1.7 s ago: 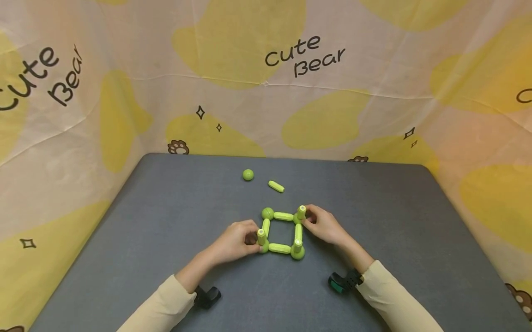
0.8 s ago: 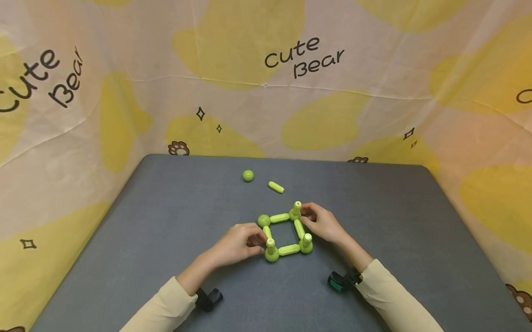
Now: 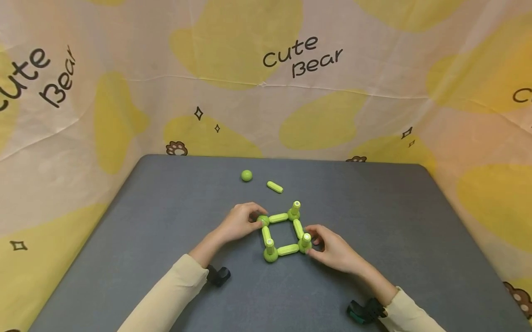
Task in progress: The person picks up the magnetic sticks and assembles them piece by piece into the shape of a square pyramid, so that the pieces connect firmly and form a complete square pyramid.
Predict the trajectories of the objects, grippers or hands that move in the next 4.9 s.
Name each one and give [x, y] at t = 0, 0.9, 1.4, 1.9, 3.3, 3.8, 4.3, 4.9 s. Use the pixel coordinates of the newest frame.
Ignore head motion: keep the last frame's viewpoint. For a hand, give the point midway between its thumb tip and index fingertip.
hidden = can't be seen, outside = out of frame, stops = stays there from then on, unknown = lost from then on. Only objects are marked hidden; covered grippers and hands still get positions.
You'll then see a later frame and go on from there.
light green magnetic stick: [274, 187] [274, 187] [274, 187] [274, 187] [275, 187] [274, 191] [270, 199] [263, 221]
left hand: [263, 219] [260, 233] [258, 218] [263, 187] [275, 189] [274, 190] [268, 202] [260, 221]
right hand: [302, 241] [305, 230] stops

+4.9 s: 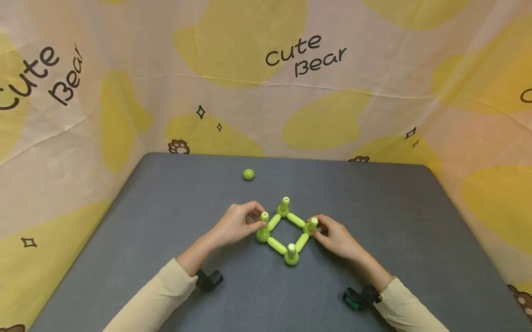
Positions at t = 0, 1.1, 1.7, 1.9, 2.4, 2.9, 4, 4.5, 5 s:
light green magnetic stick: [264, 221] [265, 228] [267, 227] [268, 228] [271, 227] stops
left hand: [262, 221] [264, 229] [266, 228] [267, 228] [271, 228] [273, 229] [270, 226] [270, 243] [282, 257]
right hand: [307, 228] [307, 227] [305, 225] [303, 226] [297, 229] [296, 230] [295, 231] [297, 219] [288, 206]

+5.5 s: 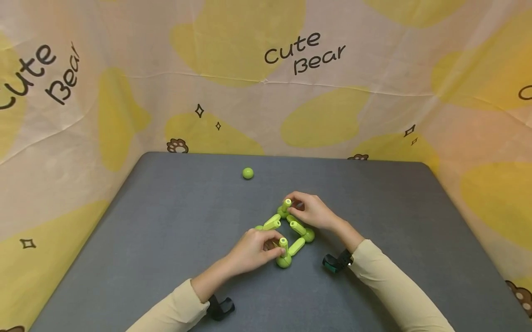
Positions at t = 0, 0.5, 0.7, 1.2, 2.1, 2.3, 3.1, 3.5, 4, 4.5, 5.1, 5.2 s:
left hand: [282, 250] [276, 240] [273, 235] [275, 231] [278, 231] [279, 232] [276, 231] [271, 226] [255, 207] [247, 184] [242, 169] [243, 169]
right hand: [284, 207] [290, 210] [291, 212] [292, 213] [289, 217] [289, 217] [293, 215] [303, 216] [302, 220] [300, 222] stops

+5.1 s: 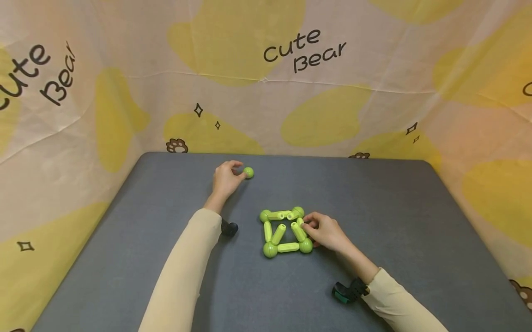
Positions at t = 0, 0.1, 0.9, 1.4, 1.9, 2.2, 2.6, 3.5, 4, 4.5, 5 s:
green magnetic ball: [249, 172] [249, 172] [251, 173] [262, 181] [276, 196] [284, 206] [287, 217] stops
left hand: [242, 169] [243, 168] [251, 171] [263, 180] [277, 196] [284, 208] [287, 217] [288, 221] [285, 222] stops

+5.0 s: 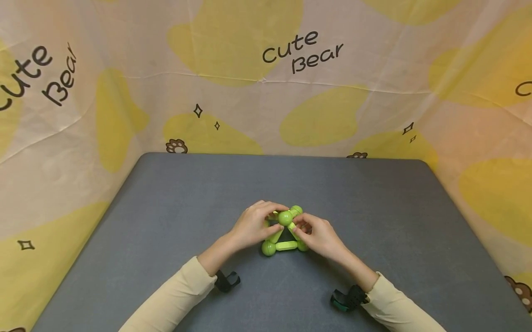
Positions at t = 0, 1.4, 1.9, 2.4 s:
green magnetic stick-and-ball frame: [283, 231] [283, 230] [284, 219] hidden
left hand: [282, 220] [263, 232] [266, 221] unknown
right hand: [289, 228] [298, 231] [298, 222] unknown

